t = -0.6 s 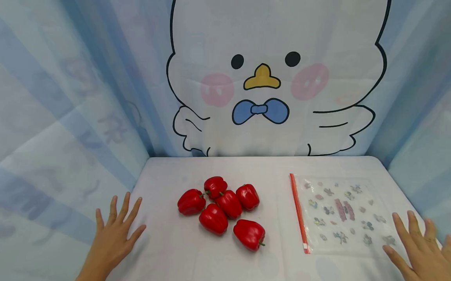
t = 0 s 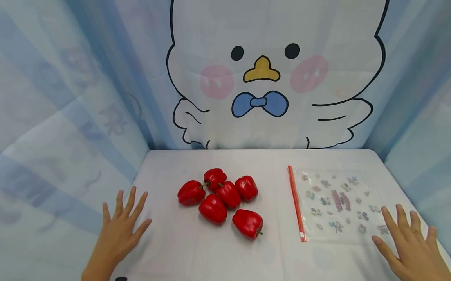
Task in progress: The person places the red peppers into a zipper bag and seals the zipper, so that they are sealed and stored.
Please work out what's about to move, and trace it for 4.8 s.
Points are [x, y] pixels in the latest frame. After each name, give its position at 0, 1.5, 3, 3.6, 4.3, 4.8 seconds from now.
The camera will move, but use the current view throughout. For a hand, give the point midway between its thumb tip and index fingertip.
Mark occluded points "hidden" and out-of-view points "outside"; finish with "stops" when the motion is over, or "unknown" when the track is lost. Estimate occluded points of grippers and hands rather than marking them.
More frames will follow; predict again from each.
red bell pepper: [247, 223] [247, 223] [247, 223] [253, 224] [267, 204] [280, 198]
left hand: [153, 205] [203, 210] [250, 220] [250, 222] [265, 201] [277, 193]
right hand: [375, 218] [323, 203] [300, 213] [303, 214] [309, 212] [308, 212]

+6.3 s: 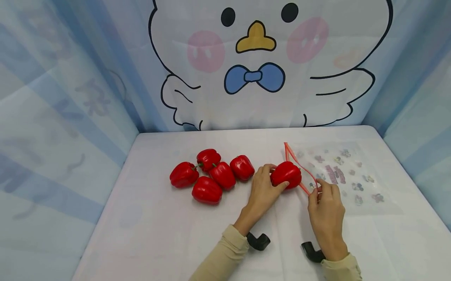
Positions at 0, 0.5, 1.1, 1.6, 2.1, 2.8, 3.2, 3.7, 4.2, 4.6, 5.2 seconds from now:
red bell pepper: [286, 176] [290, 177] [295, 168] [304, 164] [313, 164] [326, 167] [334, 166] [335, 166] [323, 166] stops
left hand: [282, 174] [286, 175] [291, 166] [298, 163] [304, 163] [313, 164] [322, 165] [324, 165] [313, 165] [310, 167] [297, 173]

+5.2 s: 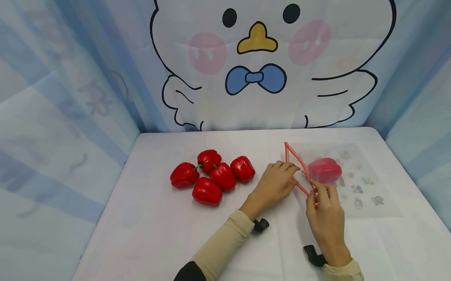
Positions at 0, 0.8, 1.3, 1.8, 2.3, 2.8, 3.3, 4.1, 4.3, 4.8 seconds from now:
red bell pepper: [242, 169] [242, 169] [242, 169] [244, 169] [246, 168] [251, 163] [261, 161] [281, 168] [285, 168] [293, 170]
left hand: [298, 175] [262, 162] [250, 162] [249, 163] [252, 163] [255, 159] [262, 158] [279, 162] [283, 163] [290, 164]

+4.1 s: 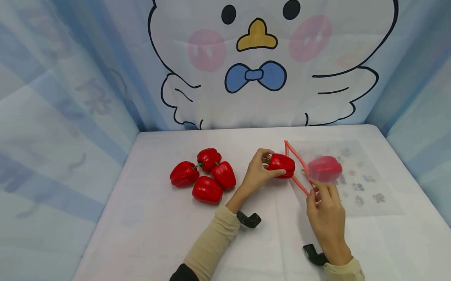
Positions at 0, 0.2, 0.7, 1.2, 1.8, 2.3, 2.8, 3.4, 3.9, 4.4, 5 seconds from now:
red bell pepper: [325, 169] [325, 169] [325, 169] [325, 169] [325, 169] [328, 168] [329, 166] [332, 165] [330, 164] [330, 164] [335, 163]
red bell pepper: [281, 166] [286, 167] [293, 168] [297, 172] [298, 174] [300, 171] [302, 168] [305, 165] [308, 168] [306, 169] [311, 166]
left hand: [279, 161] [284, 161] [290, 162] [292, 169] [293, 173] [295, 170] [295, 168] [300, 167] [297, 169] [297, 174] [299, 173]

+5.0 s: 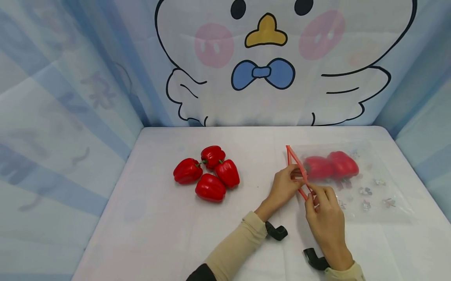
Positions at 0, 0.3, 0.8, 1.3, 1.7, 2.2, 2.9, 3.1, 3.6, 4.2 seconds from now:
red bell pepper: [211, 187] [211, 187] [211, 187] [211, 187] [211, 187] [211, 187] [213, 191] [214, 192] [217, 190] [226, 188]
left hand: [304, 174] [294, 176] [272, 178] [243, 176] [224, 178] [214, 183] [214, 188] [215, 188] [217, 185] [226, 182]

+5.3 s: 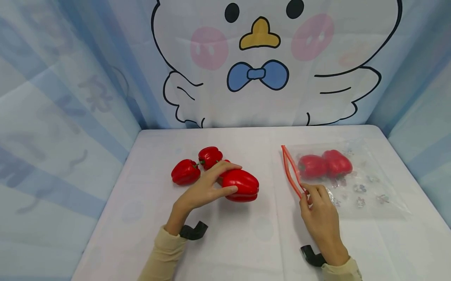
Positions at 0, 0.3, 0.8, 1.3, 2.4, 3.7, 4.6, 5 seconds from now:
red bell pepper: [240, 185] [247, 184] [259, 180] [271, 175] [284, 172] [291, 173] [296, 170] [292, 168]
left hand: [241, 179] [248, 177] [259, 173] [269, 169] [281, 165] [282, 172] [291, 173] [287, 171]

